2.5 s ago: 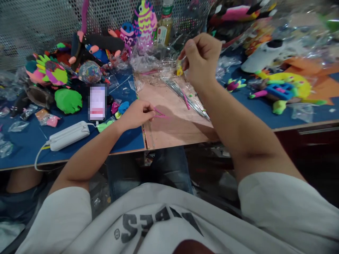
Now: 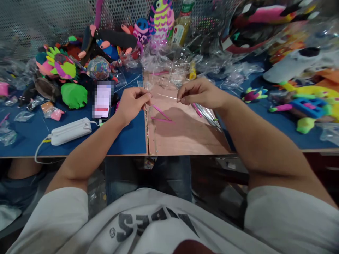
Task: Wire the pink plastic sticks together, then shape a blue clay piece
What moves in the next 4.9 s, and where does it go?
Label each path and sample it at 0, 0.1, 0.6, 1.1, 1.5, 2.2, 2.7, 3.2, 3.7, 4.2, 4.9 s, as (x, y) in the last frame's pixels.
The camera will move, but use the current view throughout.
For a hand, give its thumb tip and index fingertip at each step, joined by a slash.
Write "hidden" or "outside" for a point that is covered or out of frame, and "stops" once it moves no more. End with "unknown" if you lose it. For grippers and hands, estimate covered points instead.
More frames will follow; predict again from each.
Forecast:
thin silver wire: (165, 97) (167, 96) (165, 96) (164, 92) (162, 91) (161, 103) (170, 87) (176, 85) (176, 86) (178, 86) (165, 97)
left hand: (149, 95)/(151, 99) (149, 94)/(151, 97) (148, 83)/(146, 91) (148, 81)/(145, 89) (146, 82)/(145, 90) (151, 89)/(147, 98) (150, 95)/(151, 99) (154, 98)/(154, 100) (160, 94)/(155, 98) (161, 95)/(156, 98) (160, 90)/(153, 94)
right hand: (176, 105)/(178, 102) (178, 104)/(180, 102) (181, 109)/(181, 107) (186, 105)/(185, 104) (188, 105)/(187, 102) (175, 121)/(170, 114) (182, 79)/(181, 86) (188, 82)/(183, 89) (180, 88)/(187, 91) (185, 84)/(185, 90) (173, 108)/(175, 102)

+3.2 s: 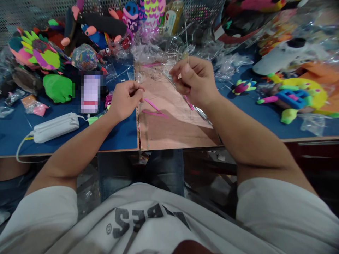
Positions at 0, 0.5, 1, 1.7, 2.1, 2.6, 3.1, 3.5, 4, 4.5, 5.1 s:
thin silver wire: (165, 76) (166, 76) (167, 76) (154, 89) (153, 90) (153, 90) (152, 91) (152, 93) (152, 97) (152, 99) (153, 103)
left hand: (144, 91)/(144, 93) (150, 86)/(144, 90) (150, 86)/(145, 91) (148, 80)/(142, 86) (147, 78)/(142, 88) (149, 79)/(143, 87) (149, 82)/(142, 87) (150, 82)/(143, 89) (155, 87)/(145, 92) (153, 90)/(145, 95) (158, 98)/(147, 99)
right hand: (177, 71)/(172, 80) (168, 78)/(177, 82) (174, 73)/(174, 81) (161, 100)/(165, 94) (160, 100)/(162, 94) (158, 99)/(160, 95) (157, 102)/(160, 99) (156, 105)/(158, 103) (154, 109)/(157, 107) (154, 113)/(156, 110) (155, 108)/(156, 108)

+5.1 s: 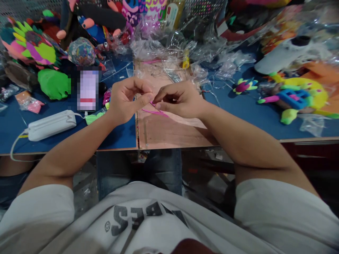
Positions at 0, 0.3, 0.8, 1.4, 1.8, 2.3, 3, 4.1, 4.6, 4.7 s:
thin silver wire: (152, 101) (152, 96) (155, 98) (153, 105) (159, 98) (162, 98) (159, 98) (153, 82) (145, 85) (145, 85)
left hand: (158, 96)/(147, 96) (157, 91)/(146, 94) (165, 99)/(153, 100) (164, 100)/(153, 101) (161, 97)/(156, 99) (159, 94)/(158, 100) (157, 109)/(152, 90) (142, 77)/(145, 87) (136, 74)/(139, 78) (135, 73)/(138, 78)
right hand: (154, 106)/(155, 106) (164, 83)/(161, 74) (157, 100)/(152, 98) (156, 101)/(150, 98) (158, 97)/(154, 95) (161, 94)/(157, 94) (159, 93)/(155, 92) (156, 84)/(161, 87) (154, 93)/(157, 94) (155, 93)/(156, 94)

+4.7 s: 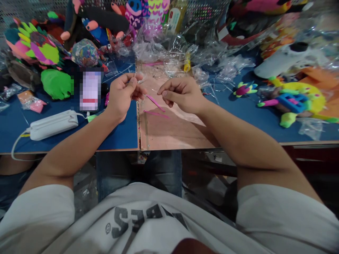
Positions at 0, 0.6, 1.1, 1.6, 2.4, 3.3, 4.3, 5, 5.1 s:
thin silver wire: (148, 86) (147, 84) (146, 82) (149, 87) (148, 85) (148, 87) (148, 87) (154, 82) (162, 71)
left hand: (138, 74)/(141, 80) (138, 71)/(139, 80) (136, 62)/(136, 78) (136, 62)/(136, 80) (139, 65)/(137, 80) (141, 70)/(139, 82) (142, 76)/(140, 85) (143, 76)/(142, 83) (145, 77)/(143, 85)
right hand: (157, 95)/(159, 96) (160, 95)/(164, 96) (161, 95)/(167, 96) (159, 101)/(163, 100) (156, 96)/(163, 96) (153, 98)/(159, 99) (158, 98)/(161, 98) (161, 90)/(167, 92) (167, 82)/(172, 86)

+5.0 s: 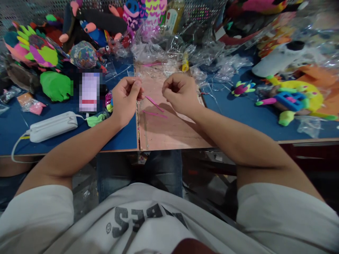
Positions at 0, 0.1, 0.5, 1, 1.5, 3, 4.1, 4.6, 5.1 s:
thin silver wire: (152, 83) (160, 72) (161, 68) (154, 101) (155, 105) (151, 96) (154, 146) (146, 179) (142, 182)
left hand: (141, 77)/(140, 84) (144, 78)/(142, 86) (155, 109)/(160, 106) (152, 96)/(155, 99) (158, 102)/(152, 103) (144, 87)/(142, 89) (147, 154)/(150, 152) (141, 191)/(140, 186) (134, 183)/(134, 187)
right hand: (160, 90)/(165, 93) (166, 82)/(171, 86) (169, 79)/(174, 82) (157, 104)/(157, 103) (151, 110)/(156, 109) (148, 101)/(152, 99) (162, 146)/(158, 145) (149, 186)/(148, 183) (144, 189)/(145, 187)

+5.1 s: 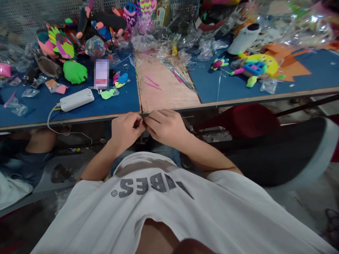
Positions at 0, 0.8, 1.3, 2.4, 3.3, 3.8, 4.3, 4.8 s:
thin silver wire: (145, 120) (149, 131) (148, 131) hidden hidden hidden hidden hidden
left hand: (140, 122)/(140, 125) (141, 132)/(143, 135) (141, 132)/(143, 135) (151, 131)/(149, 131) (149, 137)/(146, 137) (150, 135)/(146, 137) (150, 137)/(145, 140) (155, 127)/(150, 128)
right hand: (146, 120)/(147, 125) (154, 129)/(150, 132) (153, 130)/(149, 132) (149, 134)/(148, 135) (146, 136)/(146, 142) (144, 138)/(144, 142) (142, 141)/(144, 144) (151, 132)/(147, 137)

